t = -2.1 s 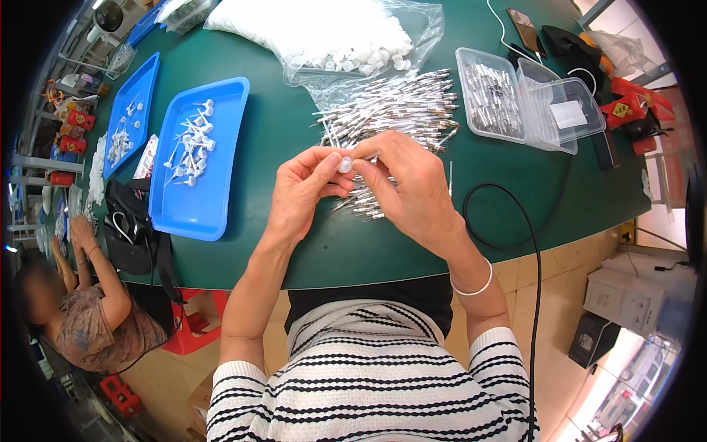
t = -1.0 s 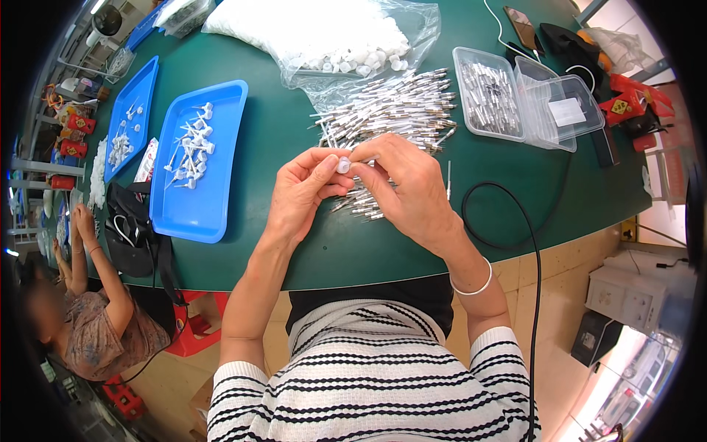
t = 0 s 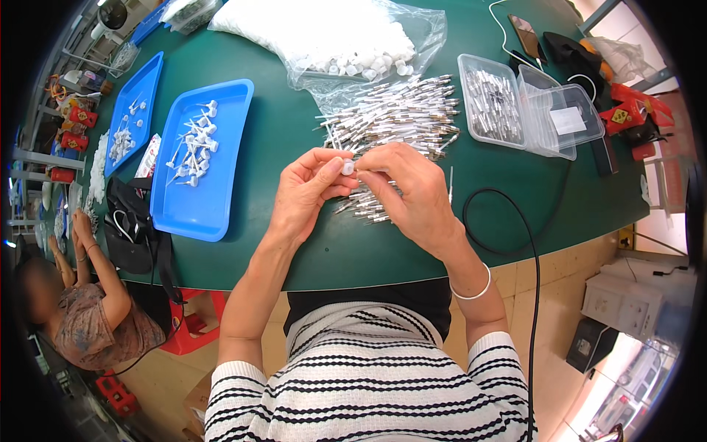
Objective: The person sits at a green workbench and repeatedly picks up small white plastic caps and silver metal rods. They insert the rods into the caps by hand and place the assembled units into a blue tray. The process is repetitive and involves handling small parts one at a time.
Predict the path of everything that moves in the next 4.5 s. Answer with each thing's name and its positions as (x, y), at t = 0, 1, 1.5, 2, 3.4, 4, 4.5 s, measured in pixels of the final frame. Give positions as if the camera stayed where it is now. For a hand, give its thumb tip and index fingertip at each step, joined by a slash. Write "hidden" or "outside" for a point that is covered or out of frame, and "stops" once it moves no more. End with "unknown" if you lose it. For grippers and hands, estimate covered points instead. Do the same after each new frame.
left hand: (335, 159)/(347, 156) (342, 165)/(340, 144) (344, 175)/(349, 157) (345, 181)/(350, 165) (338, 171)/(335, 158) (338, 171)/(329, 165) (342, 172)/(331, 170)

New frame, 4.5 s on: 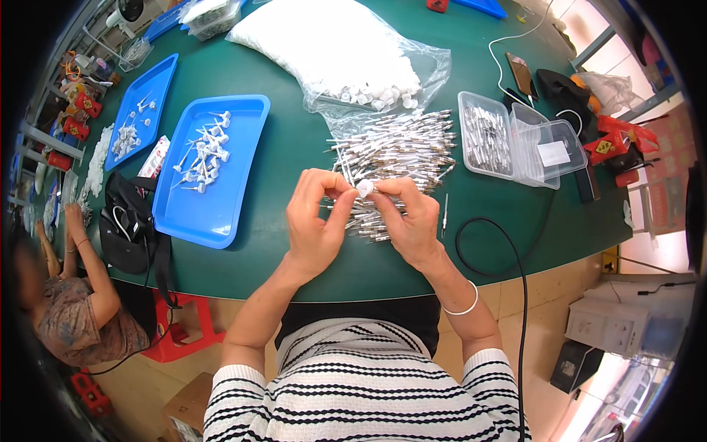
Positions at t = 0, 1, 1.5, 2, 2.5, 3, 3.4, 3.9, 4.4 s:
thin silver metal rod: (445, 214) (445, 214) (445, 214) (445, 214) (445, 214) (445, 214) (445, 214) (445, 214) (461, 215)
left hand: (354, 193)/(345, 190) (343, 182)/(353, 197) (352, 192)/(358, 197) (350, 188)/(354, 196) (351, 189)/(345, 189) (343, 181)/(349, 193) (350, 188)/(352, 201) (196, 166)/(190, 169) (322, 130)/(320, 125)
right hand: (374, 196)/(379, 187) (372, 197)/(378, 189) (373, 197)/(378, 188) (371, 199)/(375, 189) (375, 196)/(379, 190) (373, 197)/(378, 188) (368, 205)/(371, 194) (452, 215)/(465, 219) (463, 218)/(473, 221)

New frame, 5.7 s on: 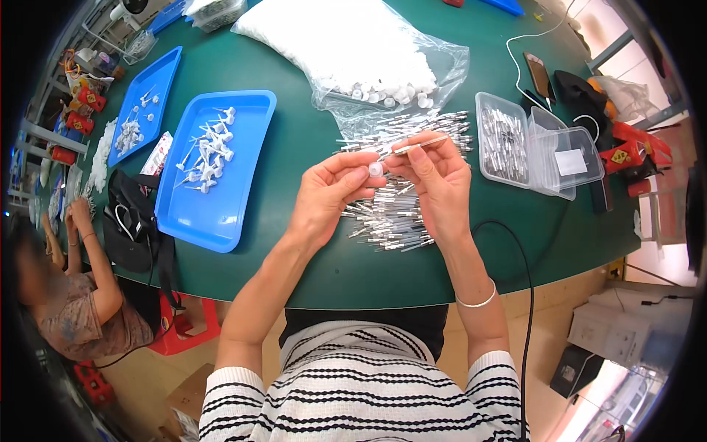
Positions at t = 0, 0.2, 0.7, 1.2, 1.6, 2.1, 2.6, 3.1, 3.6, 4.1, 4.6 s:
thin silver metal rod: (413, 147) (410, 152) (410, 154) (403, 159) (407, 159) (404, 163) (402, 167) stops
left hand: (363, 169)/(373, 157) (363, 168)/(371, 156) (362, 167)/(370, 153) (355, 157)/(370, 148) stops
right hand: (416, 148)/(410, 141) (409, 154)/(404, 149) (408, 157)/(404, 150) (399, 163)/(397, 155) (401, 165)/(401, 155) (395, 167)/(398, 160) (388, 172)/(395, 163) stops

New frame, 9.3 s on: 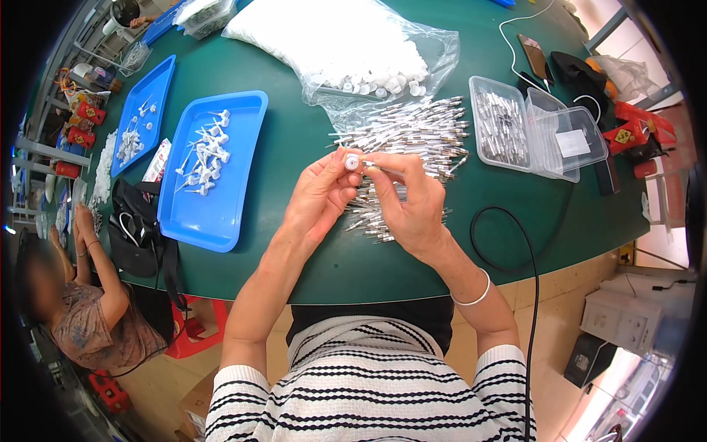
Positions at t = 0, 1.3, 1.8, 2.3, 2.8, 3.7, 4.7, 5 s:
thin silver metal rod: (386, 169) (388, 163) (391, 159) (387, 169) (397, 155) (370, 163) (363, 168) (362, 169)
right hand: (373, 170)/(379, 158) (376, 165)/(384, 157) (377, 164)/(384, 155) (375, 170)/(375, 158) (386, 162)/(387, 148) (376, 172)/(375, 162) (371, 176)/(371, 167) (368, 177)/(370, 167)

